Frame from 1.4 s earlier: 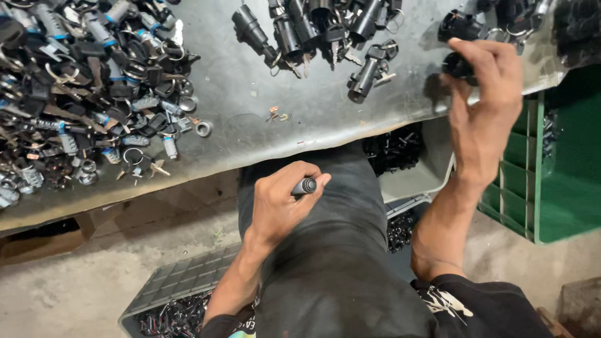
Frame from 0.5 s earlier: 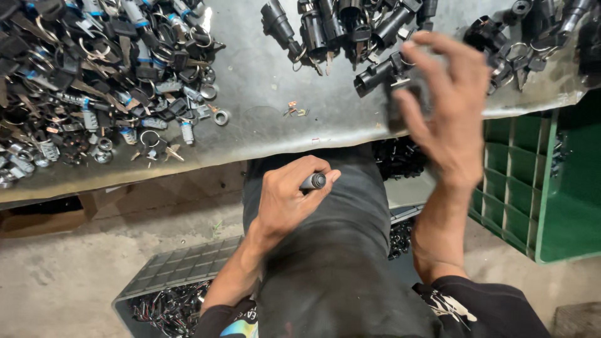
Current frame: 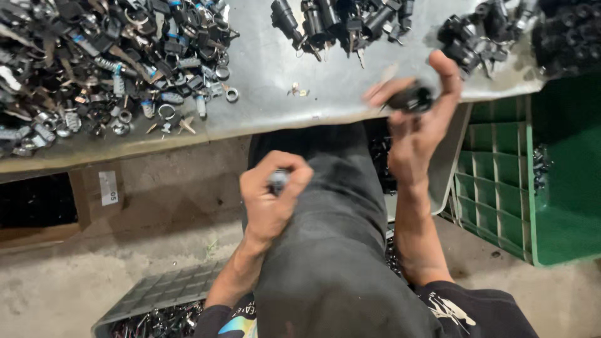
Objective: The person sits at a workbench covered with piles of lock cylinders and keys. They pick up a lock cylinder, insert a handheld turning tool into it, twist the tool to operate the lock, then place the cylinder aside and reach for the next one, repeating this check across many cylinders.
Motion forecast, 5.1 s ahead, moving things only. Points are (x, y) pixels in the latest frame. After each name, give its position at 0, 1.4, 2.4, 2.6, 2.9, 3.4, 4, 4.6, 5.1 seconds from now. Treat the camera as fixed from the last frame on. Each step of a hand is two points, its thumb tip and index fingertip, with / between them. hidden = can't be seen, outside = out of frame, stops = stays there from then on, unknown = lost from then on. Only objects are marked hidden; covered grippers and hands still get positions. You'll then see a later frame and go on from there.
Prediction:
grey handheld turning tool: (278, 180) (278, 168) (305, 168) (286, 154) (267, 168) (245, 104) (261, 134) (322, 153) (303, 150)
black lock cylinder: (409, 98) (331, 195) (337, 208) (335, 200) (350, 140) (348, 53) (364, 123) hidden hidden
left hand: (307, 167)/(301, 170) (256, 171)/(297, 181) (295, 161)/(318, 183) (279, 142)/(289, 170) (309, 148)/(297, 153) (273, 89)/(262, 77) (285, 116)/(278, 118) (350, 147)/(347, 145) (327, 141)/(324, 140)
right hand: (395, 111)/(422, 65) (330, 202)/(318, 187) (325, 213)/(322, 209) (339, 214)/(325, 198) (371, 143)/(341, 137) (371, 52)/(347, 31) (363, 135)/(359, 112) (422, 216)/(419, 221) (406, 108)/(418, 95)

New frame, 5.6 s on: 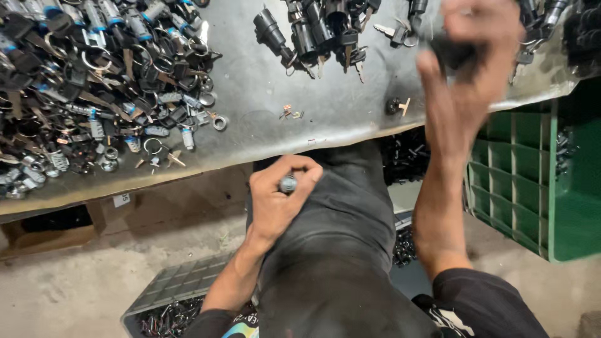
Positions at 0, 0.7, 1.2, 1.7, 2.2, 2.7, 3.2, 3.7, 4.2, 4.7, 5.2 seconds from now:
grey handheld turning tool: (288, 184) (257, 231) (281, 210) (281, 202) (306, 192) (287, 206) (288, 191) (303, 189) (300, 191) (262, 192) (278, 181)
black lock cylinder: (458, 52) (333, 205) (336, 205) (337, 204) (336, 220) (344, 210) (422, 179) hidden hidden hidden hidden
left hand: (314, 171)/(311, 171) (190, 272)/(277, 236) (249, 224)/(310, 214) (248, 211)/(309, 209) (306, 176)/(310, 205) (260, 207)/(294, 225) (275, 184)/(296, 203) (307, 178)/(312, 199) (330, 180)/(316, 186) (285, 176)/(281, 186) (301, 171)/(295, 183)
right hand: (418, 55)/(454, 37) (327, 212)/(320, 190) (326, 208)/(323, 194) (326, 210)/(322, 203) (324, 226)/(323, 217) (325, 218)/(331, 199) (438, 180)/(416, 165) (452, 162)/(461, 149) (372, 144)/(357, 132) (186, 31)/outside (289, 58)/(295, 34)

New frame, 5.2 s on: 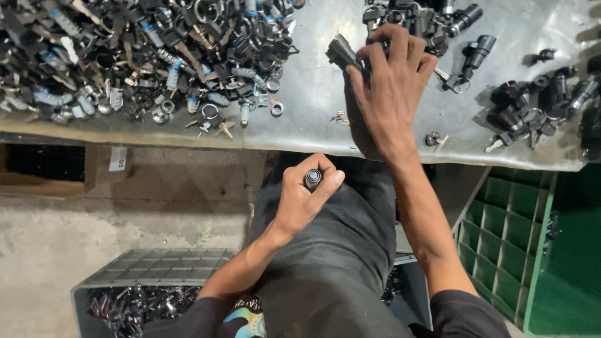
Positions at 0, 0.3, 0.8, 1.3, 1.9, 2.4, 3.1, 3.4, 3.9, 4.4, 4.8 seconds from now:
grey handheld turning tool: (313, 177) (298, 171) (325, 178) (310, 175) (330, 180) (309, 169) (294, 171) (305, 180) (295, 174) (302, 198) (310, 201)
black lock cylinder: (346, 54) (423, 60) (367, 173) (402, 224) hidden hidden hidden hidden hidden hidden hidden
black lock cylinder: (477, 54) (477, 54) (477, 54) (477, 54) (477, 54) (477, 54) (477, 54) (450, 81) (390, 192) (349, 214) (344, 215)
small lock cap with key: (436, 140) (436, 140) (436, 140) (436, 140) (436, 140) (386, 120) hidden hidden hidden hidden hidden
left hand: (338, 173)/(328, 184) (329, 166)/(319, 176) (362, 173)/(364, 148) (342, 171)/(342, 165) (360, 177)/(361, 173) (334, 160)/(335, 157) (319, 163)/(320, 160) (334, 173)/(335, 172) (297, 156)/(306, 164) (299, 206)/(319, 212) (310, 208)/(331, 212)
right hand: (352, 74)/(366, 56) (413, 83)/(439, 46) (351, 179)/(373, 159) (406, 233)/(404, 221) (429, 190)/(451, 182) (371, 129)/(381, 107) (437, 63)/(476, 29) (443, 99)/(452, 78) (377, 198)/(395, 181) (348, 224)/(340, 205) (340, 228)/(335, 202)

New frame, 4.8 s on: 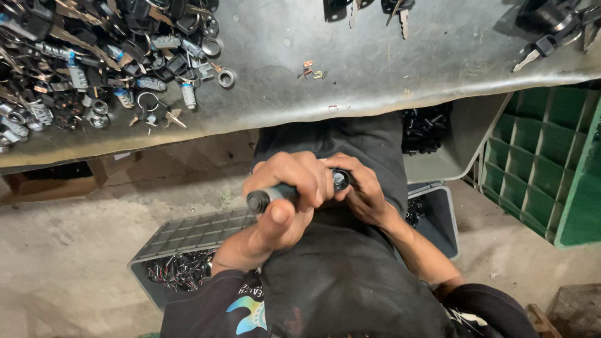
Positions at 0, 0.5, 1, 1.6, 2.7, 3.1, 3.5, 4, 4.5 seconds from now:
grey handheld turning tool: (277, 195) (288, 189) (285, 193) (283, 174) (276, 191) (280, 190) (263, 152) (323, 171) (323, 179)
black lock cylinder: (339, 179) (343, 178) (341, 180) (341, 196) (363, 199) (366, 201) (369, 197) (392, 197) (393, 203)
left hand: (273, 212)/(310, 197) (287, 205)/(320, 191) (273, 215)/(319, 197) (315, 168)/(311, 190) (268, 198)/(305, 201) (295, 180)/(312, 198) (297, 144)/(304, 168) (298, 157)/(338, 183) (299, 174)/(337, 194)
right hand: (338, 193)/(330, 162) (338, 179)/(330, 166) (333, 184)/(327, 167) (338, 209)/(333, 189) (366, 211)/(355, 185) (361, 215)/(358, 190) (369, 215)/(360, 188) (394, 214)/(381, 183) (393, 211)/(382, 194)

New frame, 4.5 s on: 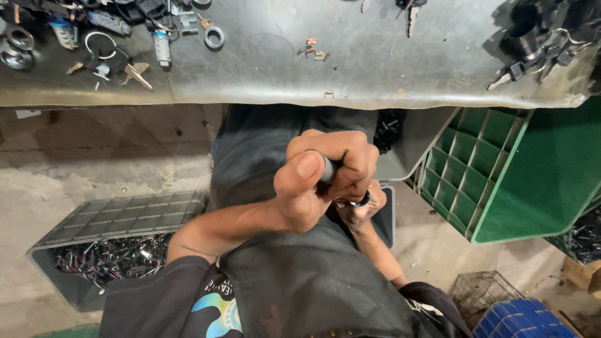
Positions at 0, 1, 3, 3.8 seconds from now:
grey handheld turning tool: (325, 169) (353, 166) (202, 156) (311, 161)
left hand: (311, 160)/(330, 186) (364, 154)/(345, 188) (168, 137)/(214, 159) (312, 143)/(303, 168)
right hand: (360, 206)/(348, 189) (341, 204)/(338, 182) unknown

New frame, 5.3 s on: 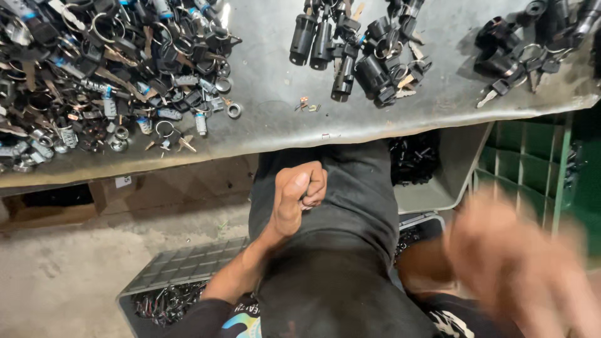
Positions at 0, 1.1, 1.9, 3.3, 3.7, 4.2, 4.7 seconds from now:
grey handheld turning tool: (302, 191) (292, 188) (321, 183) (288, 184) (280, 178) (269, 180) (290, 185)
black lock cylinder: (374, 77) (417, 131) hidden hidden hidden hidden hidden
left hand: (306, 174)/(306, 196) (288, 172)/(295, 195) (323, 167)/(320, 191) (286, 165)/(292, 187) (276, 160)/(285, 181) (265, 160)/(277, 180) (288, 165)/(294, 185)
right hand: (488, 225)/(564, 223) (405, 144)/(413, 111) (428, 224)/(440, 215) (416, 75)/(425, 61) (318, 62)/(324, 36) (313, 61)/(330, 12) (363, 71)/(376, 46)

